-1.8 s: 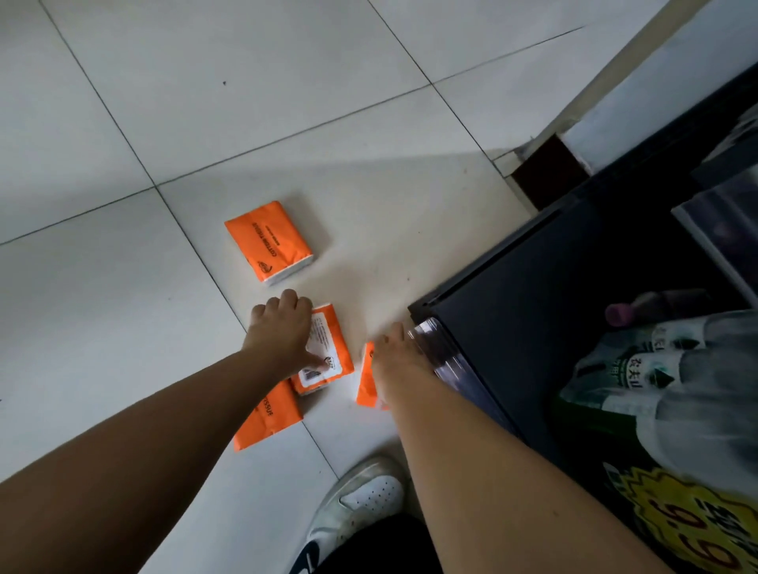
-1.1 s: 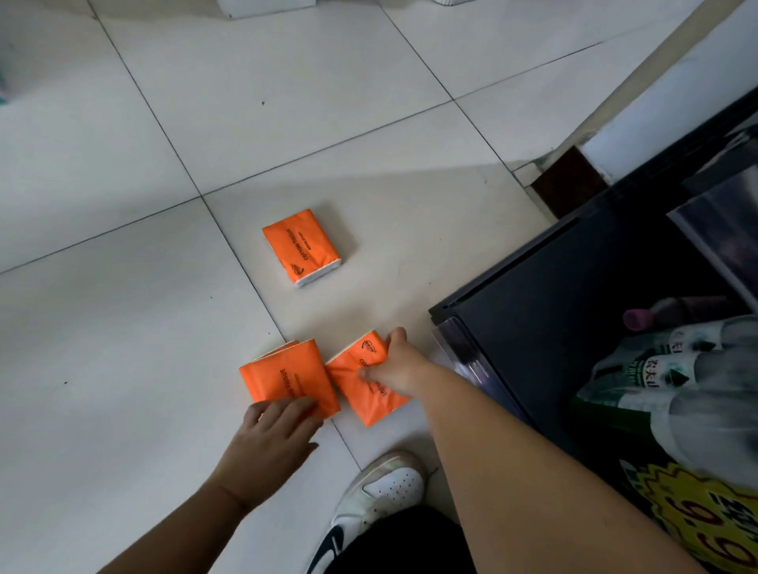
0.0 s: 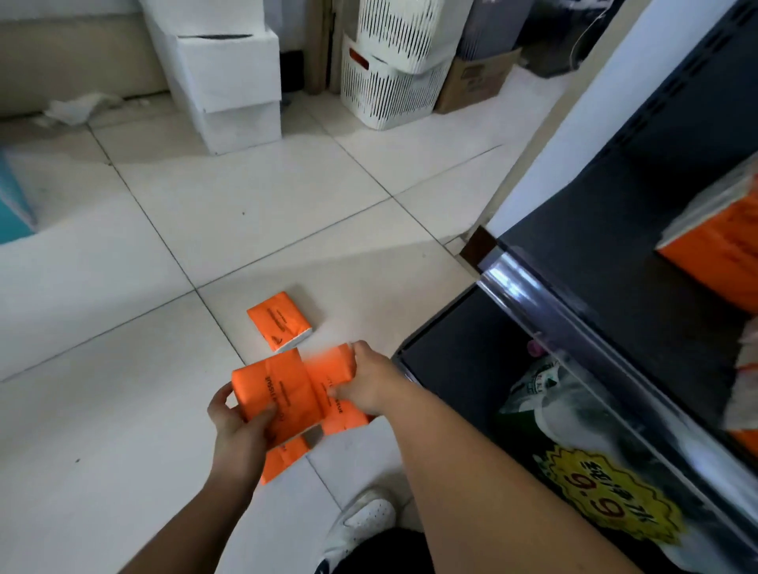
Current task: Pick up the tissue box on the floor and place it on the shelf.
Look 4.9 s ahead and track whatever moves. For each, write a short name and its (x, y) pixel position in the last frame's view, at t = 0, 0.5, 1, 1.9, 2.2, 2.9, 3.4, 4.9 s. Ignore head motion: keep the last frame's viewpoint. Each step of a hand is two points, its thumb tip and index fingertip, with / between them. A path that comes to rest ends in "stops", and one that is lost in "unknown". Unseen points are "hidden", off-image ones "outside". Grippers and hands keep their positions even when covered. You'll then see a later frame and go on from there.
orange tissue pack: (277, 396) (332, 341) (534, 245) (651, 270) (695, 270) (709, 282) (727, 278) hidden
orange tissue pack: (336, 388) (428, 326) (747, 203) outside outside stops
orange tissue pack: (284, 456) (284, 456) (284, 456) (284, 456) (284, 456) (284, 456) (284, 456) (272, 433)
left hand: (268, 406)/(239, 384) (314, 348)/(300, 322) (542, 235)/(489, 227) (683, 286)/(606, 252) (721, 290)/(654, 251) (695, 306)/(648, 229) (529, 253)/(512, 187) (279, 434)/(254, 395)
right hand: (326, 392)/(345, 354) (424, 335)/(461, 276) (755, 213)/outside outside outside outside (733, 258)/outside (267, 331)/(283, 309)

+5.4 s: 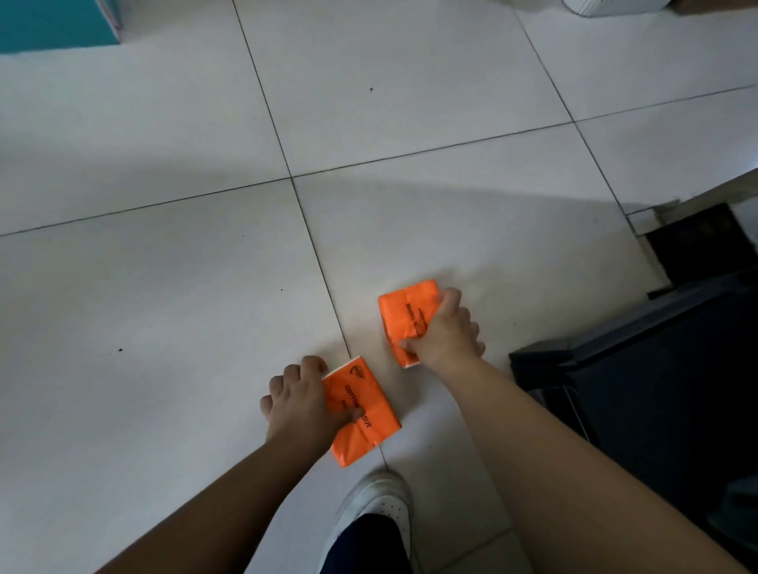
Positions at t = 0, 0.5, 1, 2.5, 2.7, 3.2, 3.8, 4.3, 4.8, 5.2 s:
orange tissue pack: (412, 321) (466, 389) (649, 412) outside outside hidden hidden hidden hidden hidden
orange tissue pack: (358, 411) (362, 390) (495, 408) hidden hidden hidden hidden hidden hidden hidden
left hand: (363, 403)/(323, 363) (354, 379)/(318, 361) (474, 375)/(415, 291) unknown
right hand: (402, 342)/(441, 298) (465, 398)/(487, 374) (702, 474)/(750, 407) unknown

